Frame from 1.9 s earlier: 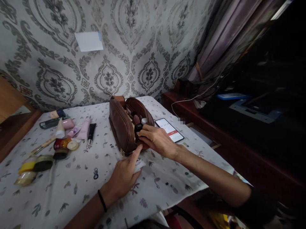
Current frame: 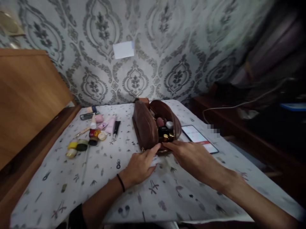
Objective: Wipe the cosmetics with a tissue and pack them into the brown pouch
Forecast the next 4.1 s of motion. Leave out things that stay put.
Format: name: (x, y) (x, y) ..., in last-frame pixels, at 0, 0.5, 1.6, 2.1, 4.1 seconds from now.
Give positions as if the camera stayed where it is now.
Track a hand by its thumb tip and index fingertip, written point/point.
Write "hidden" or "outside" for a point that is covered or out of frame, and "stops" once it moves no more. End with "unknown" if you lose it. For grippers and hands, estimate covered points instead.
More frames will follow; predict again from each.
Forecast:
white tissue: (154, 162) (139, 156) (116, 143) (104, 138) (79, 124)
cream tube with white cap: (93, 123) (93, 123) (93, 123) (93, 123) (86, 118)
left hand: (154, 164)/(160, 144) (139, 159)/(143, 149) (117, 144)/(118, 141) (105, 138)/(105, 135) (88, 121)/(85, 123)
right hand: (175, 149)/(163, 146) (162, 145)/(157, 141) (121, 171)/(117, 173) stops

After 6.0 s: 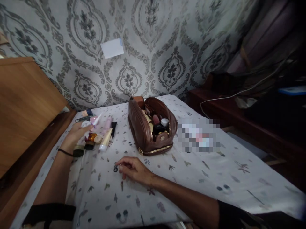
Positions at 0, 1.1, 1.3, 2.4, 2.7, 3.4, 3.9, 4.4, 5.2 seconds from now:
white tissue: (87, 125) hidden hidden (119, 151) (111, 147) (96, 149) (110, 147) (107, 146) (110, 150)
cream tube with white cap: (106, 140) (106, 140) (106, 140) (121, 145) (119, 161) (112, 160) (119, 154) (116, 168) (115, 175)
left hand: (94, 126)/(91, 130) (94, 131)/(91, 129) (95, 131)/(93, 128) (121, 152)/(115, 136) (114, 145)/(112, 140) (95, 139)/(103, 136) (114, 149)/(109, 135) (109, 146)/(108, 142) (112, 147)/(111, 148)
right hand: (116, 168)/(115, 167) (118, 162)/(116, 161) (118, 162)/(116, 161) (121, 157)/(121, 145) (118, 170)/(114, 152) (121, 159)/(118, 157) (121, 157)/(118, 159) (118, 167)/(116, 173) (159, 136)/(152, 129)

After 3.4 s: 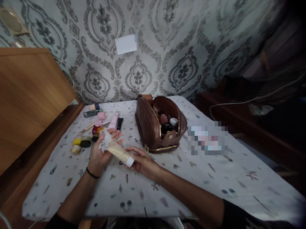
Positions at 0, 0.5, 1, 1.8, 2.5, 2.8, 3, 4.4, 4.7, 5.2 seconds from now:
white tissue: (105, 141) (118, 141) (115, 139) (117, 144) (118, 143) (118, 143) (118, 143) (98, 146) (100, 157) (99, 155)
cream tube with white cap: (120, 153) (126, 148) (123, 160) (121, 166) (120, 162) (120, 161) (120, 159) (117, 147) stops
left hand: (105, 131)/(112, 130) (123, 143)/(118, 130) (118, 139)/(116, 136) (120, 141)/(118, 142) unknown
right hand: (130, 152)/(125, 151) (129, 151)/(125, 153) (127, 159)/(123, 165) (170, 134)/(162, 127) (163, 161)/(154, 150) (164, 166)/(155, 157) (160, 161)/(154, 156) (125, 154)/(120, 144) (126, 159)/(118, 151) (126, 160)/(119, 150)

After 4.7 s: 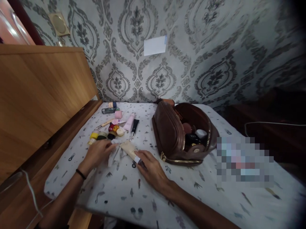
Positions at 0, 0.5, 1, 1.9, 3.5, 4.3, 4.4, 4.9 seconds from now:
white tissue: (114, 155) (113, 153) (113, 153) (116, 154) hidden (111, 140) (110, 142) (107, 138)
jar with dark green lid: (102, 137) (105, 138) (115, 133) (145, 149) (146, 152) (119, 144) stops
left hand: (116, 143)/(109, 151) (103, 140)/(107, 133) (114, 130)/(115, 128) (119, 154)/(119, 145) unknown
right hand: (139, 163)/(133, 153) (139, 164)/(133, 152) (138, 162)/(134, 151) (140, 154)/(142, 145) (140, 157)/(143, 142) (117, 149)/(117, 139) (117, 150)/(115, 142) (104, 136)/(100, 134)

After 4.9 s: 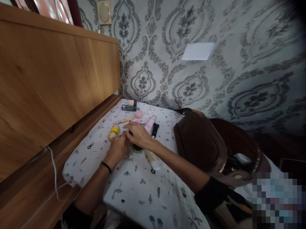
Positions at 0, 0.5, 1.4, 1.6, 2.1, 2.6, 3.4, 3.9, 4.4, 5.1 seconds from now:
white tissue: (127, 135) (140, 138) (175, 145) (172, 144) (180, 155) (177, 151) (176, 154) (172, 151) (176, 151) (175, 152)
jar with yellow lid: (115, 130) (116, 126) (173, 150) (175, 151) (178, 157) (183, 154) (182, 156) (182, 154) (180, 156) (178, 156)
left hand: (127, 139)/(130, 139) (129, 140)/(130, 138) (170, 138)/(171, 137) (165, 141)/(165, 139) (177, 154)/(175, 151) (172, 150)/(171, 143) (173, 148)/(174, 145) (172, 147)/(168, 142) (177, 148)/(169, 144) (176, 151)/(169, 146)
right hand: (127, 133)/(122, 130) (119, 130)/(115, 125) (165, 151)/(170, 144) (167, 153)/(172, 143) (170, 157)/(174, 148) (174, 156)/(179, 146) (174, 158)/(178, 147) (174, 157)/(179, 144) (171, 158)/(175, 145) (169, 158)/(175, 149)

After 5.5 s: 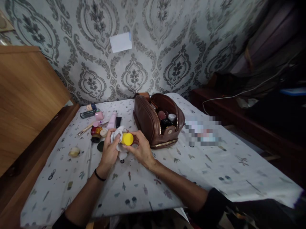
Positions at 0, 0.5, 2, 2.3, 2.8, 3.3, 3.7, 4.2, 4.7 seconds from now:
left hand: (120, 134)/(118, 132) (123, 136)/(118, 133) (122, 136)/(117, 132) (125, 137)/(121, 128) (122, 134)/(120, 128) (121, 133)/(121, 130) (124, 136)/(120, 130) (127, 139)/(121, 130) (126, 138)/(120, 130)

